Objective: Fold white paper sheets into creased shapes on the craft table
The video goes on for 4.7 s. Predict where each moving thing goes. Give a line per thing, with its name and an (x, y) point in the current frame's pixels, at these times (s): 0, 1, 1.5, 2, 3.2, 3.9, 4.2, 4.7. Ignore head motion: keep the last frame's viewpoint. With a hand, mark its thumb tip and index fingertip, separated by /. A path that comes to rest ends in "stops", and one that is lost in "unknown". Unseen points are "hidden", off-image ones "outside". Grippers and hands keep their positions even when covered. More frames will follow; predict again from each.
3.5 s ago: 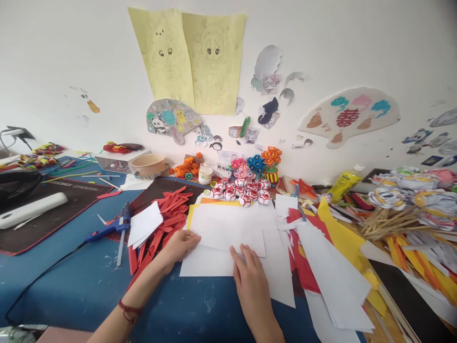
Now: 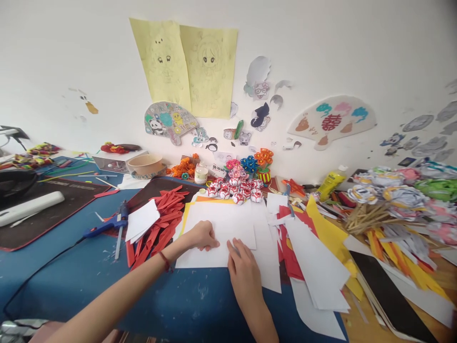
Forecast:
left hand: (218, 244)/(210, 250) (210, 231)/(207, 235) (210, 230)/(208, 234) (210, 230)/(208, 234) (210, 229)/(207, 234) (210, 229)/(207, 234) (210, 230)/(207, 235) (213, 237)/(214, 229)
right hand: (234, 256)/(226, 241) (223, 239)/(227, 243) (211, 247)/(217, 251) (214, 248)/(222, 251) (242, 251)/(254, 255) (253, 253)/(266, 257) (256, 252)/(268, 257) (273, 247)/(255, 232)

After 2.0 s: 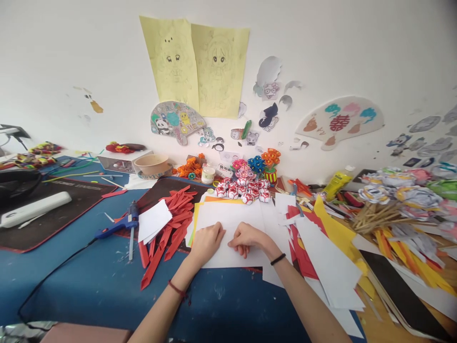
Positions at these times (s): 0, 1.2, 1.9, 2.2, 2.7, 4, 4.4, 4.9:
white paper sheet: (228, 223) (230, 225) (231, 225) (231, 226) (235, 228) (237, 254) (232, 252) (242, 244)
left hand: (223, 230)/(220, 234) (223, 230)/(220, 234) (223, 229)/(220, 235) (223, 230)/(220, 235) (227, 238)/(226, 229) (214, 259)/(210, 254) (221, 239)/(217, 229) (226, 221)/(229, 221)
right hand: (228, 248)/(236, 251) (256, 251)/(269, 255) (268, 253)/(281, 257) (271, 252)/(282, 257) (288, 247)/(269, 232) (248, 247)/(243, 228) (241, 249)/(237, 228) (242, 249)/(239, 233)

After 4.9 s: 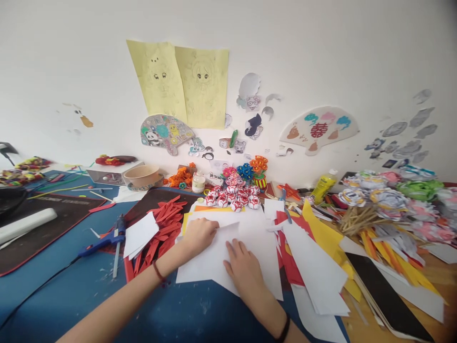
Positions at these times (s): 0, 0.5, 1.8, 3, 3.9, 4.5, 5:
white paper sheet: (228, 253) (232, 266) (225, 269) (241, 273) (237, 272) (240, 278) (239, 277)
left hand: (213, 231)/(216, 231) (214, 267)/(217, 246) (204, 280)/(205, 259) (234, 249)/(230, 250) (201, 243)/(195, 245) (226, 258)/(224, 262) (226, 259)/(223, 265)
right hand: (229, 259)/(226, 242) (240, 261)/(233, 246) (238, 259)/(232, 243) (251, 261)/(244, 245) (250, 260)/(243, 246) (223, 248)/(231, 257) (225, 251)/(234, 257)

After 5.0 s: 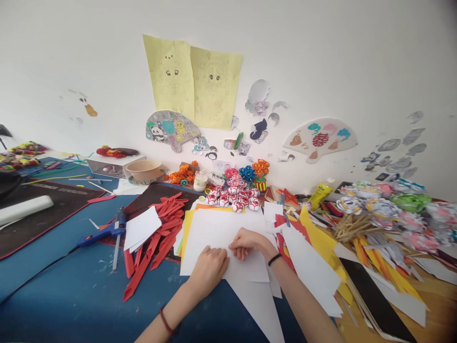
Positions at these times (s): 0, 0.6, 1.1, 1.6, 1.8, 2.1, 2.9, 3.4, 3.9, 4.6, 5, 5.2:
white paper sheet: (240, 274) (240, 276) (243, 278) (248, 283) (248, 287) (249, 283) (230, 270) (227, 273) (228, 263) (227, 257) (223, 257) (223, 256)
left hand: (227, 256)/(224, 263) (227, 256)/(224, 264) (228, 256)/(224, 264) (237, 278)/(237, 265) (235, 276)/(238, 270) (233, 263)/(236, 266) (205, 250)/(207, 256) (235, 238)/(233, 233) (230, 225)/(228, 227) (227, 220)/(227, 225) stops
right hand: (227, 249)/(235, 256) (244, 250)/(254, 257) (260, 252)/(270, 260) (266, 265)/(276, 280) (273, 306)/(290, 328) (269, 306)/(278, 312) (259, 246)/(254, 236) (245, 239)/(239, 235) (236, 227)/(233, 228) (235, 223)/(232, 224) stops

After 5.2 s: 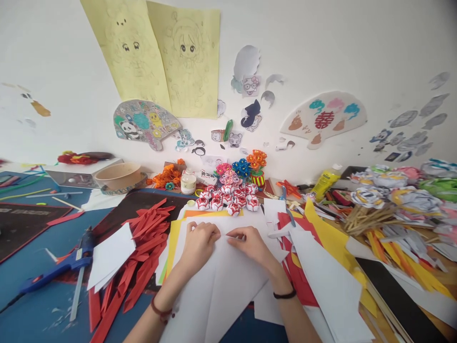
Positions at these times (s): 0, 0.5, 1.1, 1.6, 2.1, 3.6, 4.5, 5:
white paper sheet: (216, 284) (216, 289) (217, 290) (216, 289) (216, 287) (219, 269) (220, 267) (221, 266)
left hand: (216, 233)/(218, 239) (217, 236)/(219, 242) (217, 238)/(219, 245) (222, 238)/(222, 244) (223, 237)/(223, 242) (209, 229)/(207, 226) (203, 231)/(208, 227) (203, 232)/(209, 229)
right hand: (229, 240)/(225, 237) (225, 241)/(226, 245) (225, 247)/(227, 249) (225, 242)/(225, 247) (227, 240)/(226, 244) (233, 224)/(230, 224) (232, 226)/(232, 234) (232, 225)/(232, 234)

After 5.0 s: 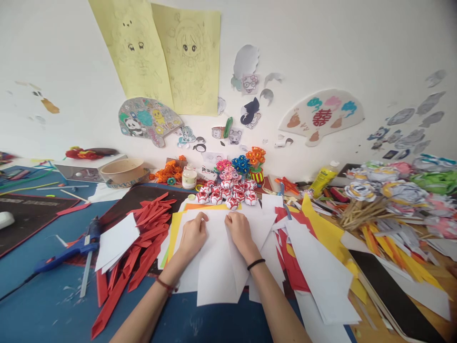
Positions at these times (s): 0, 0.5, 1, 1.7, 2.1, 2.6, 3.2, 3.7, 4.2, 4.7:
left hand: (202, 222)/(208, 220) (204, 223)/(204, 216) (201, 233)/(204, 219) (200, 236)/(201, 224) (202, 246)/(199, 230) (199, 253)/(197, 241) (199, 264)/(198, 248) (197, 266)/(194, 250) (194, 269)/(193, 253) (192, 272)/(191, 254)
right hand: (230, 217)/(230, 225) (229, 218)/(228, 225) (230, 224)/(229, 229) (230, 224)/(229, 229) (234, 248)/(229, 234) (235, 248)/(229, 233) (235, 261)/(230, 247) (236, 263)/(230, 245) (233, 266)/(230, 243) (232, 266)/(230, 243)

